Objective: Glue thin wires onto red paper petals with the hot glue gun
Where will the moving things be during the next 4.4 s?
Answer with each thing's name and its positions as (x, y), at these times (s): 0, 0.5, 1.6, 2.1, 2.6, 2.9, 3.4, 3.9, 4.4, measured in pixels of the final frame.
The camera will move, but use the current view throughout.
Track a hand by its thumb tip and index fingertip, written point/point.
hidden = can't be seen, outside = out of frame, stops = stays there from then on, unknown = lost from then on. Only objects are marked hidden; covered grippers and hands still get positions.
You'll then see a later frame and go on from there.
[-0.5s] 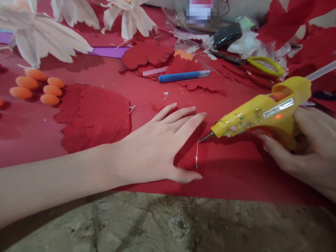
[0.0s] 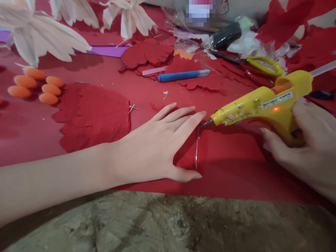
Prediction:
yellow hot glue gun: (267, 106) (267, 110) (274, 110) (274, 120) (274, 130) (273, 126) (274, 130) (274, 118) (272, 105)
right hand: (262, 123)/(270, 119) (261, 126)/(270, 126) (248, 130)/(286, 133) unknown

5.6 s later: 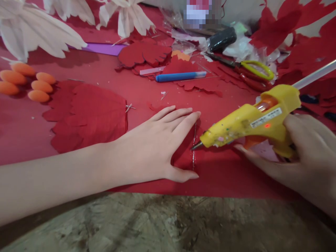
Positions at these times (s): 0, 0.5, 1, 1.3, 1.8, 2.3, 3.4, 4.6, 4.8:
yellow hot glue gun: (256, 122) (261, 109) (256, 107) (253, 102) (267, 95) (268, 101) (274, 106) stops
red paper petal: (187, 72) (187, 72) (187, 72) (187, 72) (187, 72) (187, 72) (188, 98) (172, 135) (174, 134)
left hand: (195, 177)/(196, 117) (194, 177)/(196, 118) (193, 177)/(196, 118) (190, 178)/(195, 116) (203, 150)/(193, 115) (198, 112)/(191, 94) (197, 101)/(204, 69) (175, 142)/(187, 156) (178, 148)/(191, 158)
right hand: (237, 138)/(261, 127) (237, 130)/(268, 112) (247, 126)/(282, 98) (256, 122)/(279, 98) (277, 109)/(284, 104) (263, 117)/(270, 107) (219, 96)/(223, 103) (193, 119)/(188, 120) (194, 119)/(190, 121)

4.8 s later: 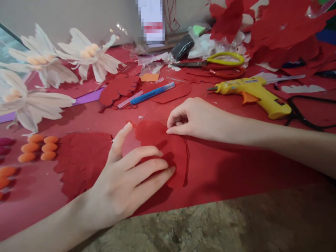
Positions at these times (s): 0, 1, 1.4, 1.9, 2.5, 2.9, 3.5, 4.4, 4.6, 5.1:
red paper petal: (165, 148) (167, 147) (167, 147) (168, 147) (165, 149) (165, 148) (170, 155) (164, 155) (164, 164) (167, 149)
left hand: (153, 171)/(173, 173) (151, 171)/(174, 172) (154, 168)/(175, 171) (159, 170)/(174, 174) (179, 205)/(184, 162) (181, 212)/(185, 157) (167, 172)/(174, 143) (153, 150)/(151, 146) (156, 151)/(154, 156) (151, 147)/(143, 150)
right hand: (173, 132)/(170, 135) (176, 131)/(174, 134) (176, 131)/(174, 134) (178, 131)/(173, 134) (182, 131)/(174, 135) (181, 130)/(171, 134) (178, 139)/(180, 138) (162, 150)/(168, 150) (158, 155)/(169, 155) (169, 126)/(190, 129)

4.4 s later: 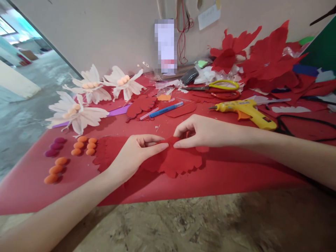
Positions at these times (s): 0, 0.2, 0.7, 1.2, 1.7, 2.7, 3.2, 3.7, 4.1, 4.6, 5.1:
red paper petal: (174, 157) (174, 164) (176, 152) (179, 155) (177, 174) (179, 153) (181, 144) (180, 142) (182, 149) (184, 150) (176, 172)
left hand: (169, 147)/(167, 146) (171, 149)/(169, 152) (169, 144)/(164, 146) (173, 148)/(174, 154) (173, 150)/(176, 155) (170, 146)/(169, 154) (167, 143)/(164, 156) (165, 142)/(162, 154) (168, 148)/(166, 162) (169, 150)/(166, 164) (170, 151)/(159, 165)
right hand: (175, 148)/(178, 150) (172, 152)/(179, 154) (181, 132)/(194, 135) (171, 130)/(177, 132) (168, 140)/(170, 142) (171, 132)/(183, 135) (178, 120)/(185, 120) (177, 118)/(181, 121) (168, 144)/(167, 141) (178, 126)/(186, 125) (168, 147)/(176, 148)

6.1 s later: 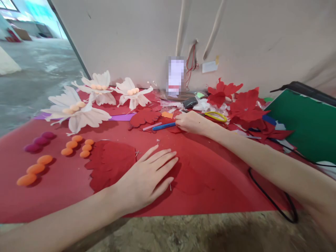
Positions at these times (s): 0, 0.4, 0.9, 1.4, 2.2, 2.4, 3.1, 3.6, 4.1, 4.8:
red paper petal: (186, 168) (185, 169) (173, 161) (177, 166) (181, 172) stops
left hand: (172, 176)/(177, 163) (178, 194)/(175, 159) (183, 197)/(171, 170) outside/(190, 203) (161, 164)/(172, 169) (162, 166)/(173, 169) (162, 169)/(174, 173) (163, 169)/(173, 173) (163, 169)/(174, 173) (161, 163)/(170, 167)
right hand: (179, 124)/(180, 128) (178, 123)/(176, 125) (177, 126)/(172, 128) (190, 159)/(187, 162) (185, 162)/(181, 165) (186, 163)/(181, 165) (188, 164)/(183, 166) (199, 156)/(199, 159) (199, 159)/(200, 163) (199, 159)/(201, 163)

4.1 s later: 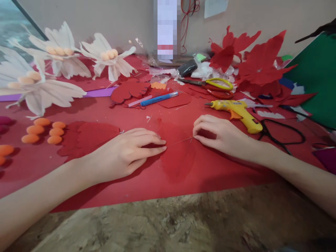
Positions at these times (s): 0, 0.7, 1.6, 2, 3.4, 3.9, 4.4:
thin silver wire: (180, 141) (178, 142) (190, 135) hidden (171, 59) (178, 75) (184, 79)
scissors with yellow and red handles: (207, 84) (207, 84) (207, 84) (207, 84) (223, 81) (207, 109) (210, 111)
left hand: (152, 151)/(166, 154) (149, 144)/(162, 148) (186, 134)/(184, 142) (183, 134)/(180, 139) (166, 44)/(164, 61) (185, 78)/(180, 86) (185, 87)/(180, 92)
right hand: (197, 135)/(198, 140) (197, 135)/(199, 140) (197, 137)/(195, 141) (205, 101)/(204, 107) (219, 100)/(209, 100) (212, 121)/(201, 122) (202, 114)/(208, 122)

